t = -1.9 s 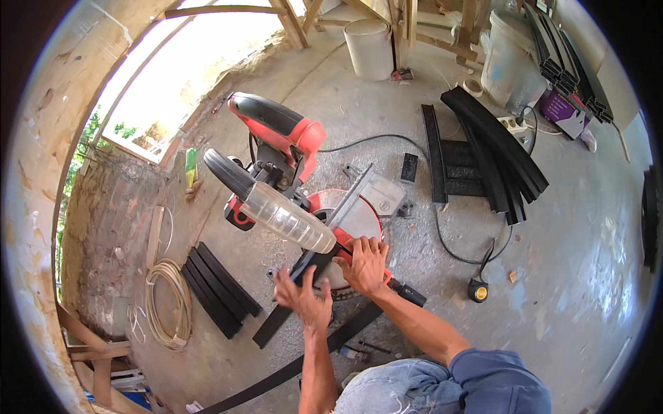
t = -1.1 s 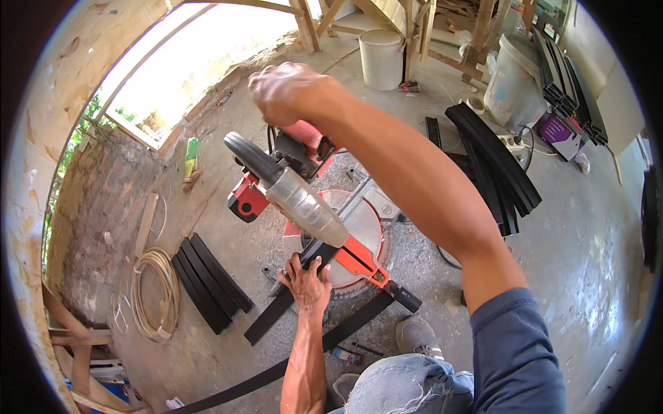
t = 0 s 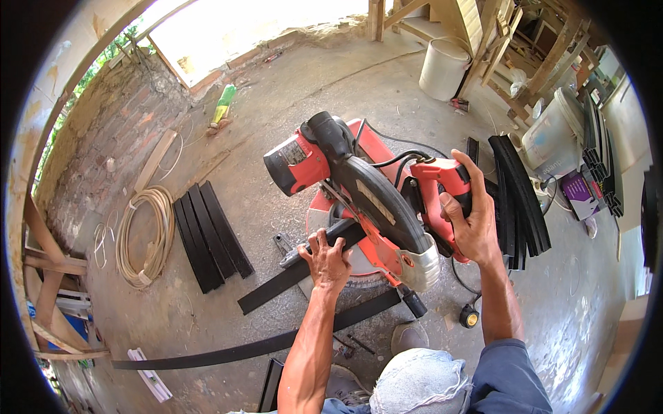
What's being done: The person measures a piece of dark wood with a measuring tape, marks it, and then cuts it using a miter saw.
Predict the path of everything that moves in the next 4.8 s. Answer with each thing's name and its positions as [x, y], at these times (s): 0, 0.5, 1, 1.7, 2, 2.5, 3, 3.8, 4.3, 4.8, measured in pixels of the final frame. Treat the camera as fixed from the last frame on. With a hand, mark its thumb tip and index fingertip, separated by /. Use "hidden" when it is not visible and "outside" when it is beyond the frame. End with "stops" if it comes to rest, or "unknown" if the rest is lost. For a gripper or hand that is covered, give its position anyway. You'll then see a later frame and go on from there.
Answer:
right hand: [443, 194]/[456, 157] [451, 191]/[459, 157] [450, 185]/[454, 152] [451, 189]/[454, 155] [452, 192]/[454, 158] [451, 189]/[448, 156] [452, 192]/[449, 159] [468, 158]/[444, 154] [443, 141]/[422, 142] [429, 147]/[409, 150]

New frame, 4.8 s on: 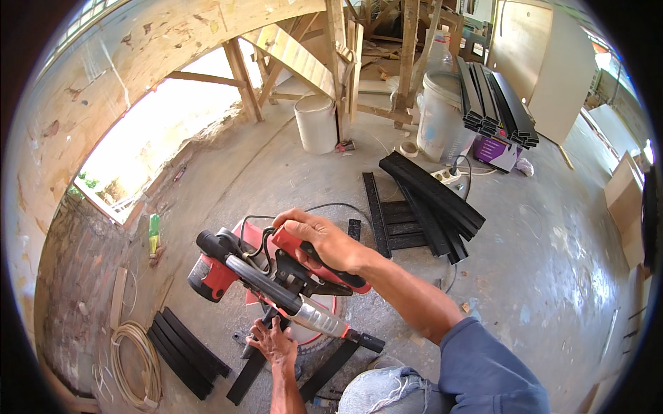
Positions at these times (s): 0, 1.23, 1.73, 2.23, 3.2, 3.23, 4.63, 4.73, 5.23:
right hand: [287, 226]/[278, 234] [289, 228]/[278, 235] [290, 229]/[282, 237] [293, 231]/[284, 239] [295, 232]/[286, 239] [296, 232]/[286, 239] [299, 234]/[289, 240] [300, 234]/[289, 240] [303, 238]/[292, 242]

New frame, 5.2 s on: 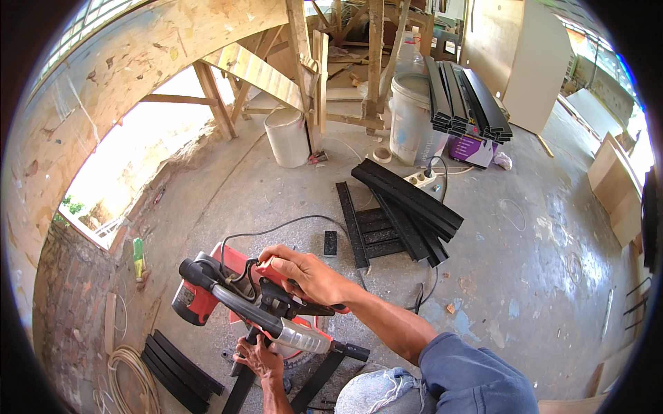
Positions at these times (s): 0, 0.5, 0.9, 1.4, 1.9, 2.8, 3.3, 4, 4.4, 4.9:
red and black miter saw: [262, 304] [263, 304] [264, 306] [267, 309] [260, 309] [265, 305] [263, 308] [229, 277] [228, 278] [226, 271]
short black rectangular bar: [248, 374] [248, 374] [247, 375] [246, 375] [246, 377] [249, 374] [247, 377] [250, 363] [256, 368] [221, 394]
left hand: [274, 352]/[259, 336] [272, 349]/[262, 340] [271, 349]/[262, 340] [271, 349]/[262, 340] [269, 351]/[258, 339] [274, 348]/[262, 337] [272, 350]/[260, 337] [249, 368]/[229, 376] [225, 386]/[236, 389] [176, 392]/[184, 386]
right hand: [273, 260]/[264, 263] [278, 264]/[267, 266] [286, 268]/[274, 269] [301, 279]/[286, 276] [284, 268]/[272, 268] [284, 264]/[273, 263] [307, 279]/[291, 275] [195, 214]/[200, 217] [202, 216]/[209, 220] [354, 259]/[351, 256]

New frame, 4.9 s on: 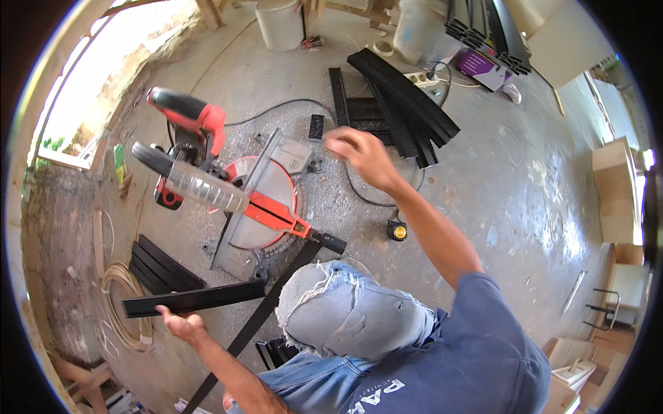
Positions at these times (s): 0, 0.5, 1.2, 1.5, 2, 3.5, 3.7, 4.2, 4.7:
short black rectangular bar: [195, 300] [144, 376] [142, 338] [165, 317] [156, 358] [165, 357] stops
black and yellow tape measure: [397, 230] [363, 238] [178, 274] [143, 343] [187, 295] [191, 289] [199, 282] [205, 278] [208, 275]
left hand: [154, 308]/[161, 299] [125, 371]/[129, 359] [126, 324]/[130, 315] [163, 296]/[165, 291] [122, 364]/[125, 355] [132, 412]/[121, 384] stops
right hand: [325, 148]/[323, 145] [392, 238]/[396, 219] [274, 242]/[242, 163] [191, 317]/[151, 275] [229, 276]/[205, 260] [205, 295]/[188, 278] [209, 295]/[188, 279] [204, 299]/[182, 281] [206, 298]/[182, 280]

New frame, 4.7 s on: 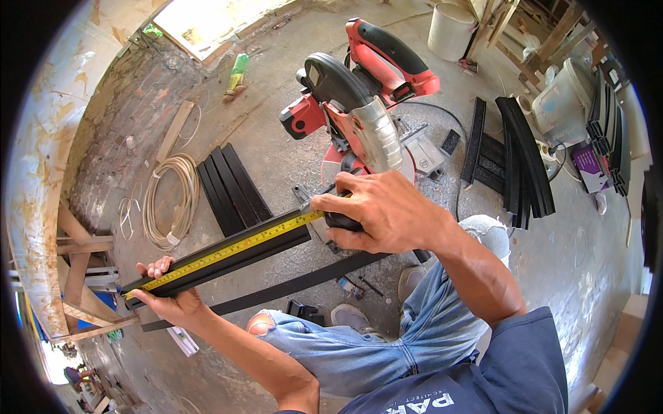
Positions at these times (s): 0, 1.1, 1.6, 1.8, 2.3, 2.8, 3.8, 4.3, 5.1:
short black rectangular bar: [218, 261] [217, 258] [218, 258] [218, 258] [217, 258] [217, 258] [236, 259] [226, 251] [225, 250]
black and yellow tape measure: [343, 214] [344, 214] [343, 215] [344, 215] [343, 215] [343, 215] [470, 214] [450, 280] hidden
left hand: [130, 293]/[139, 264] [132, 291]/[141, 263] [132, 290]/[141, 262] [132, 291]/[141, 263] [132, 289]/[142, 261] [133, 291]/[141, 262] [157, 291]/[172, 258] [163, 310]/[170, 275] [162, 311]/[169, 276]

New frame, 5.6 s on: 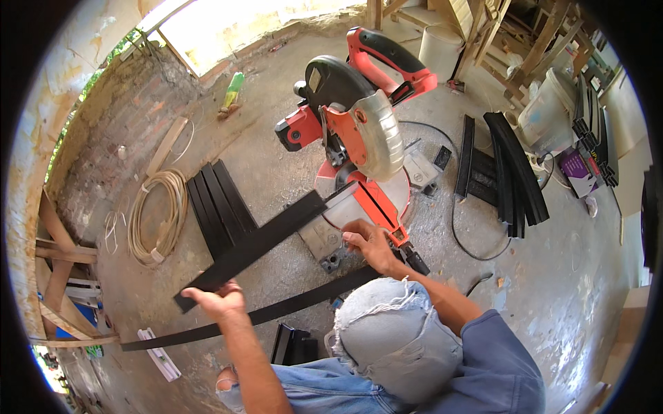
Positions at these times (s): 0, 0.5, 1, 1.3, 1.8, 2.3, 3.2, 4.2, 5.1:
red and black miter saw: [352, 116] [352, 116] [352, 116] [352, 116] [352, 116] [350, 120] [374, 154] stops
short black rectangular bar: [252, 248] [307, 237] [304, 233] [307, 230] [307, 231] [303, 234] [309, 233] stops
left hand: [179, 292]/[199, 271] [249, 266]/[266, 255] [249, 255]/[262, 250] [315, 228]/[302, 208] [335, 228]/[337, 206] [339, 224]/[336, 208] [349, 220]/[344, 206] stops
right hand: [345, 238]/[347, 231] [345, 207]/[344, 225] [339, 207]/[340, 223] [340, 207]/[339, 223] [345, 209]/[347, 225] [330, 44]/[355, 37] [439, 162]/[452, 125] [445, 151]/[438, 107] [453, 116]/[435, 115]

